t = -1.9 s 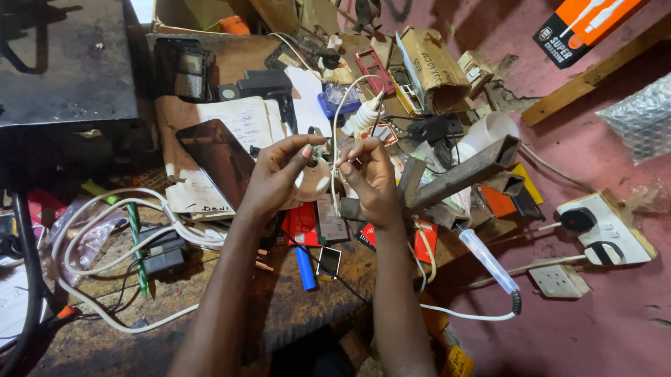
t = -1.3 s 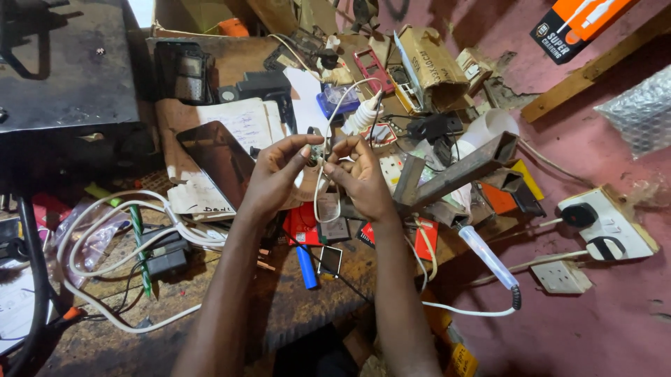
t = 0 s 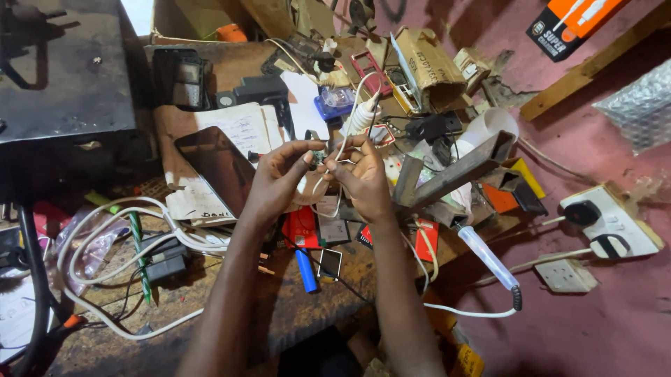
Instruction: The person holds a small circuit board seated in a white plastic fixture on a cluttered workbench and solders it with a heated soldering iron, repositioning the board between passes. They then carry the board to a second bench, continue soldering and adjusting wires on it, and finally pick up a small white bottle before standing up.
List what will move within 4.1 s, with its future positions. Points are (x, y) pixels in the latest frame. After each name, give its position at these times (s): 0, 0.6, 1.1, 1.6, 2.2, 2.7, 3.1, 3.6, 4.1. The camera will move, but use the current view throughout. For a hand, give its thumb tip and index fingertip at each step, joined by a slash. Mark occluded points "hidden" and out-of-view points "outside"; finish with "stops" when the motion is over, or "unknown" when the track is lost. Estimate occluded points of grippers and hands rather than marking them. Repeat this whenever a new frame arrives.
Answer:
left hand: (312, 154)/(322, 143) (316, 155)/(325, 144) (317, 156)/(327, 145) (319, 158)/(326, 146) (297, 152)/(306, 141) (312, 220)/(311, 222) (294, 217)/(298, 221) (311, 217)/(313, 210) (319, 177)/(317, 179)

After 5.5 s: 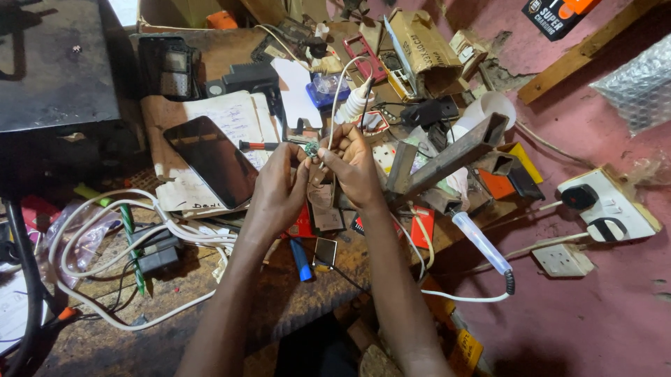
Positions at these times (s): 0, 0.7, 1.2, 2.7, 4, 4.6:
left hand: (307, 164)/(305, 166) (306, 164)/(305, 166) (307, 166)/(305, 167) (309, 165)/(306, 163) (293, 163)/(298, 164) (313, 165)/(308, 161)

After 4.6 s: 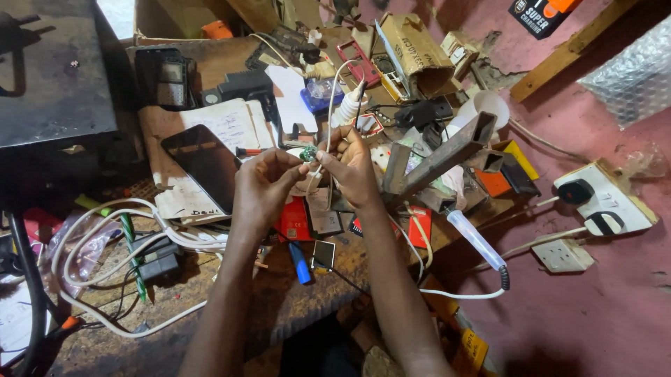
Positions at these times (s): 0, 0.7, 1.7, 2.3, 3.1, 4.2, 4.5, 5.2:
left hand: (307, 168)/(303, 165) (306, 170)/(302, 163) (303, 170)/(292, 139) (305, 174)/(295, 136) (305, 169)/(296, 140) (309, 162)/(300, 154) (309, 168)/(300, 162) (305, 163)/(301, 154)

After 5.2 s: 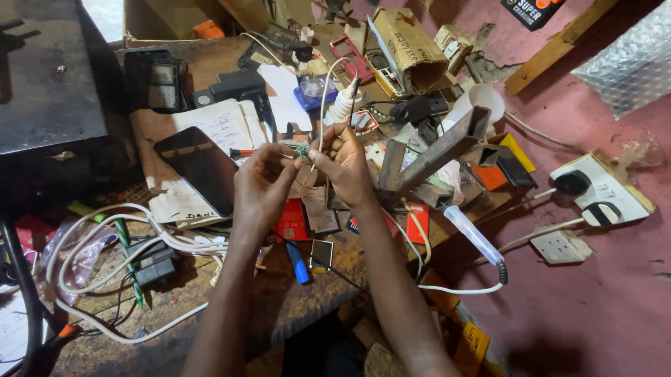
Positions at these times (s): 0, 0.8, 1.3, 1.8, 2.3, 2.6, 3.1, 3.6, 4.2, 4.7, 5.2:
left hand: (298, 163)/(294, 155) (298, 160)/(285, 154) (304, 161)/(301, 154) (301, 162)/(296, 154) (299, 166)/(288, 133) (301, 168)/(291, 132) (302, 166)/(299, 143) stops

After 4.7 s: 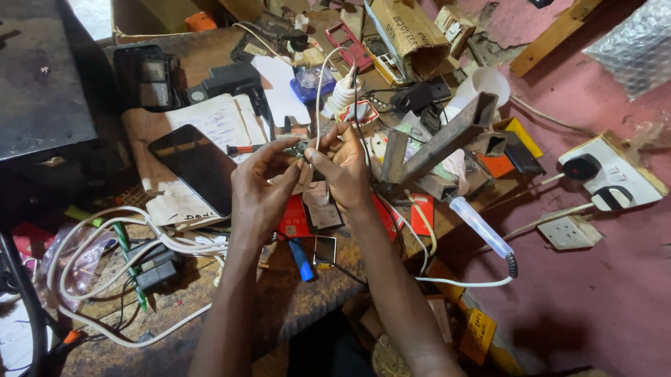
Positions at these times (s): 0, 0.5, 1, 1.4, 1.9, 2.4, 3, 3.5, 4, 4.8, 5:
small green circuit board in white plastic housing: (299, 155) (296, 157) (294, 158) (293, 158) (293, 159) (293, 159) (295, 159) (294, 162) (299, 172) (296, 160) (297, 160)
thin white cable: (318, 104) (317, 105) (316, 107) (316, 106) (317, 107) (317, 107) (315, 105) (308, 105) (314, 107) (306, 111) (308, 109)
left hand: (298, 166)/(298, 140) (297, 167)/(295, 141) (296, 169)/(293, 143) (296, 169)/(293, 143) (296, 168)/(293, 143) (296, 167)/(292, 144) (293, 168)/(290, 143) (291, 173)/(289, 144) (303, 180)/(300, 156) (297, 159)/(297, 162) (295, 158)/(296, 161)
right hand: (306, 149)/(329, 140) (304, 151)/(328, 142) (305, 153)/(328, 144) (304, 151)/(329, 143) (307, 152)/(329, 144) (306, 151)/(328, 144) (307, 148)/(325, 139) (318, 155)/(324, 139) (315, 161)/(325, 149) (292, 192)/(300, 174) (292, 184)/(303, 172)

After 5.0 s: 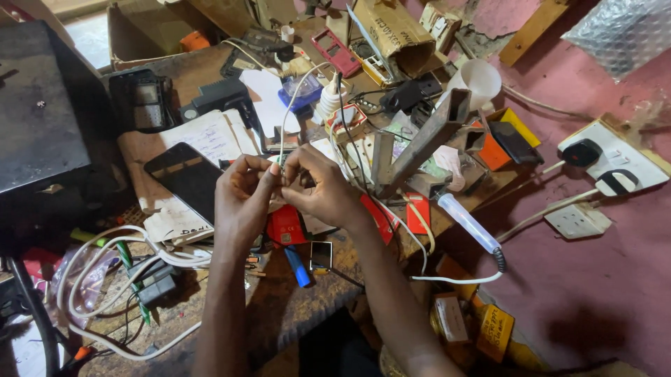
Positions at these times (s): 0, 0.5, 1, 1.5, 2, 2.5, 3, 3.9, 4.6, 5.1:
thin white cable: (285, 117) (282, 120) (295, 118) stops
left hand: (276, 166)/(278, 169) (278, 167)/(276, 167) (283, 168)/(280, 165) (287, 176)/(283, 158) (286, 175)/(285, 167) (284, 172)/(286, 170) (277, 165)/(285, 166) (284, 174)/(290, 164) stops
right hand: (277, 191)/(286, 180) (298, 166)/(302, 161) (293, 173)/(304, 163) (295, 167)/(308, 160) (298, 166)/(307, 159) (298, 166)/(305, 157) (300, 168)/(308, 155) stops

